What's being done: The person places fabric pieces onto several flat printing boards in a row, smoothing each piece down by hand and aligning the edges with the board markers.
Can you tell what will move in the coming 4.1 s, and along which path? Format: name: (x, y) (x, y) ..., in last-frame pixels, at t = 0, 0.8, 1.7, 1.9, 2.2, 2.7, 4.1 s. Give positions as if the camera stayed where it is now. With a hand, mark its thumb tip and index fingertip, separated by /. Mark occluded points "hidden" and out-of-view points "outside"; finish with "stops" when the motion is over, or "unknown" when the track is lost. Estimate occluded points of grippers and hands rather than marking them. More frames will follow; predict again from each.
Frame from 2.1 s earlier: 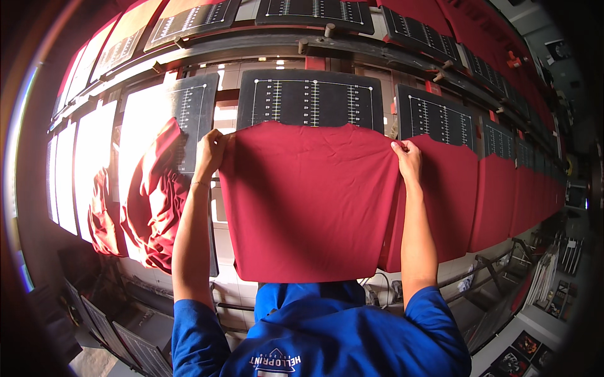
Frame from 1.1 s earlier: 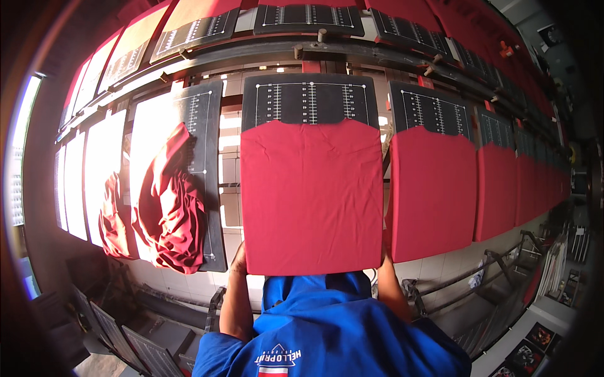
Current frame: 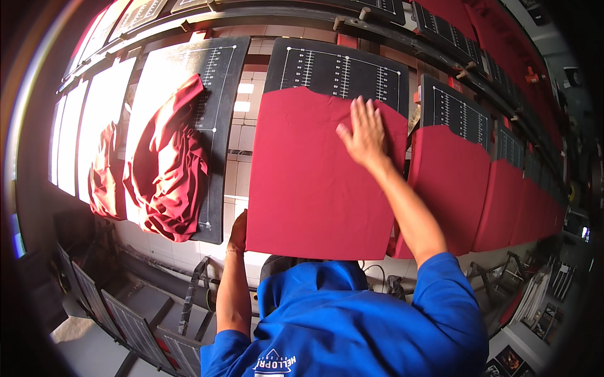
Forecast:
red T-shirt: (323, 176) (312, 174) (338, 174) (338, 173) (353, 172) (346, 172) (233, 225)
left hand: (247, 210)/(260, 210) (240, 221)/(251, 223) (265, 240)/(253, 222) (292, 182)/(272, 159) (355, 151)/(347, 123) (385, 170)/(384, 144) (115, 215)/(115, 217)
right hand: (332, 140)/(346, 112) (300, 184)/(310, 152) (360, 120)/(378, 100) (333, 245)/(333, 217) (374, 131)/(387, 108) (359, 239)/(377, 218) (153, 227)/(156, 216)

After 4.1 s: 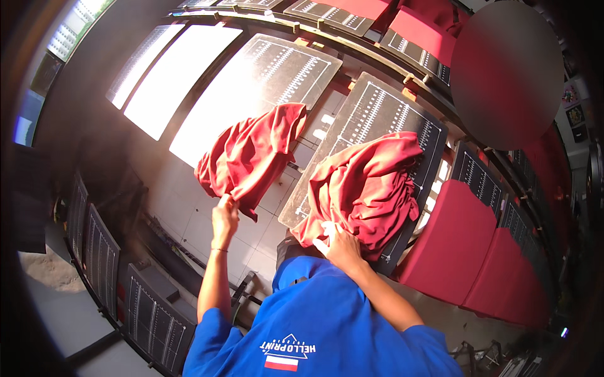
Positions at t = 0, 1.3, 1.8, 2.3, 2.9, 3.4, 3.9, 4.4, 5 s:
red T-shirt: (363, 193) (384, 226) (381, 232) (414, 209) (391, 142) (369, 107) (432, 78) (361, 207) (355, 189)
red T-shirt: (250, 156) (235, 139) stops
left hand: (230, 197)/(228, 199) (357, 186)/(374, 162) (390, 194)/(371, 185) (382, 157)/(411, 179) (284, 66)/(268, 63) (227, 4)/(220, 1) outside (203, 185)/(209, 191) (269, 215)/(266, 209)
right hand: (319, 238)/(326, 229) (481, 206)/(474, 202) (419, 189)/(414, 187) (354, 228)/(423, 195) (569, 212)/(578, 197) (565, 149)/(564, 108) unknown

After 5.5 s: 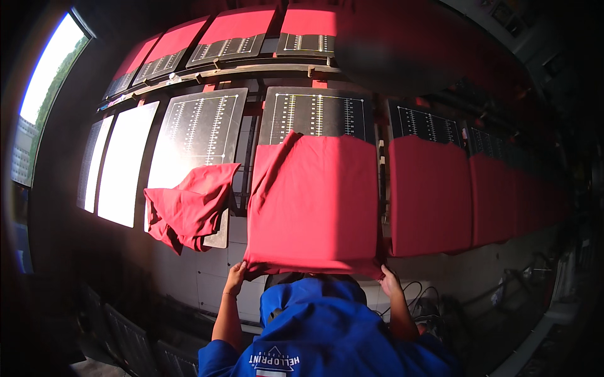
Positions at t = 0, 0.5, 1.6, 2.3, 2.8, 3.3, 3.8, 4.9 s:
red T-shirt: (316, 204) (319, 200) (319, 189) (320, 189) (314, 192) stops
left hand: (245, 260)/(251, 267) (256, 162)/(258, 168) (247, 135)/(243, 139) (247, 136)/(244, 138) (254, 167)/(257, 169) (246, 219)/(262, 221) (245, 227)/(259, 227) (250, 165)/(270, 170)
right hand: (382, 265)/(377, 260) (388, 183)/(378, 190) (391, 145)/(394, 152) (390, 147)/(394, 150) (391, 161)/(393, 159) (379, 232)/(368, 231) (377, 239)/(364, 239) (389, 169)/(383, 178)

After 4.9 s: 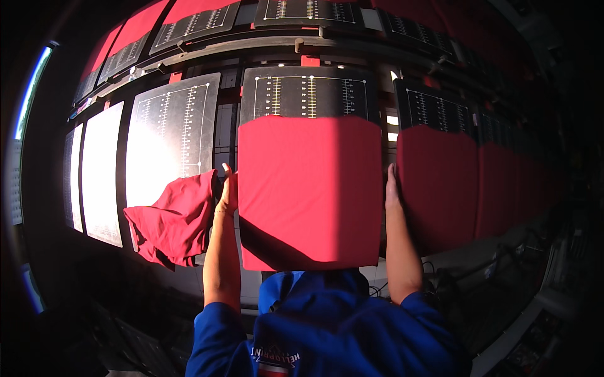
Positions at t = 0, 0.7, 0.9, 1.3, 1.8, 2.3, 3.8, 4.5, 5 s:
red T-shirt: (311, 193) (310, 190) (309, 190) (311, 189) (311, 190) (309, 193) (290, 192) (305, 187) (321, 185)
left hand: (230, 165)/(254, 167) (224, 135)/(228, 140) (224, 137)/(230, 138) (234, 141)/(227, 137) (307, 125)/(296, 103) (236, 232)/(252, 229) (230, 284)/(236, 290) (276, 232)/(254, 211) (350, 233)/(344, 204)
right hand: (392, 162)/(384, 167) (385, 130)/(382, 130) (386, 129)/(385, 129) (384, 127)/(383, 128) (387, 156)/(385, 158) (383, 239)/(368, 236) (277, 165)/(281, 133) (332, 118)/(351, 99) (359, 133)/(369, 110)

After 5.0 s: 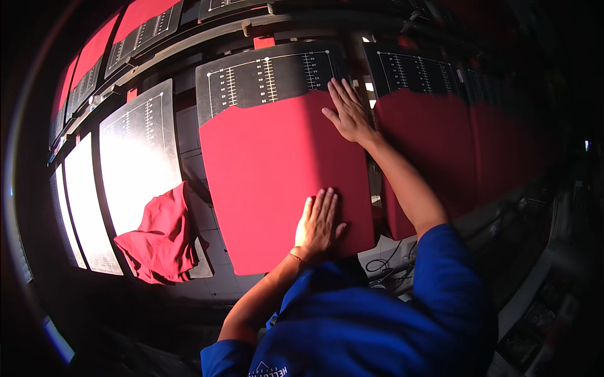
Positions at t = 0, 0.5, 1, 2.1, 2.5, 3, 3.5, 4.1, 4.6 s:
red T-shirt: (159, 238) (159, 238) (159, 238) (166, 244) (117, 261) (149, 217) (146, 214) (178, 227) (154, 234)
left hand: (337, 219)/(324, 190) (271, 119)/(245, 104) (252, 224)/(228, 213) (140, 260)/(136, 259) (76, 259)/(77, 257) (115, 248)/(124, 234) (129, 269)/(132, 266) (148, 284)/(153, 282) (123, 250)/(117, 239)
right hand: (324, 110)/(331, 84) (344, 233)/(357, 210) (318, 212)/(332, 182) (151, 260)/(147, 250) (83, 224)/(84, 217) unknown

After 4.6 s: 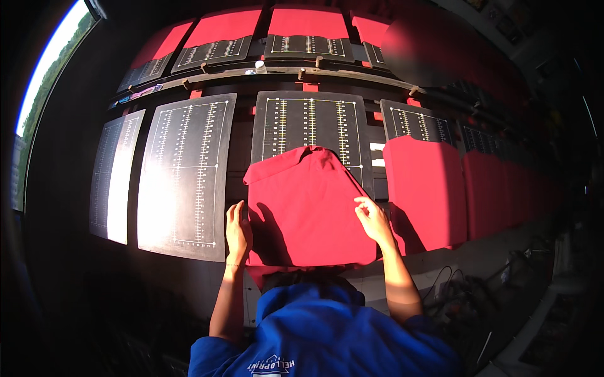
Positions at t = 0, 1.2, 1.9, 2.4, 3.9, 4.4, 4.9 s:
red T-shirt: (310, 209) (318, 195) (311, 208) (313, 197) (311, 193) (310, 200) (311, 199)
left hand: (245, 219)/(243, 204) (246, 214)/(262, 218) (238, 217)/(255, 220) (242, 150)/(234, 157) (259, 142)/(245, 130) (236, 239)/(249, 236) (245, 243)/(257, 237)
right hand: (357, 210)/(357, 201) (385, 233)/(379, 228) (380, 227)/(371, 230) (382, 157)/(381, 160) (372, 139)/(380, 130) (378, 254)/(368, 249) (385, 244)/(372, 242)

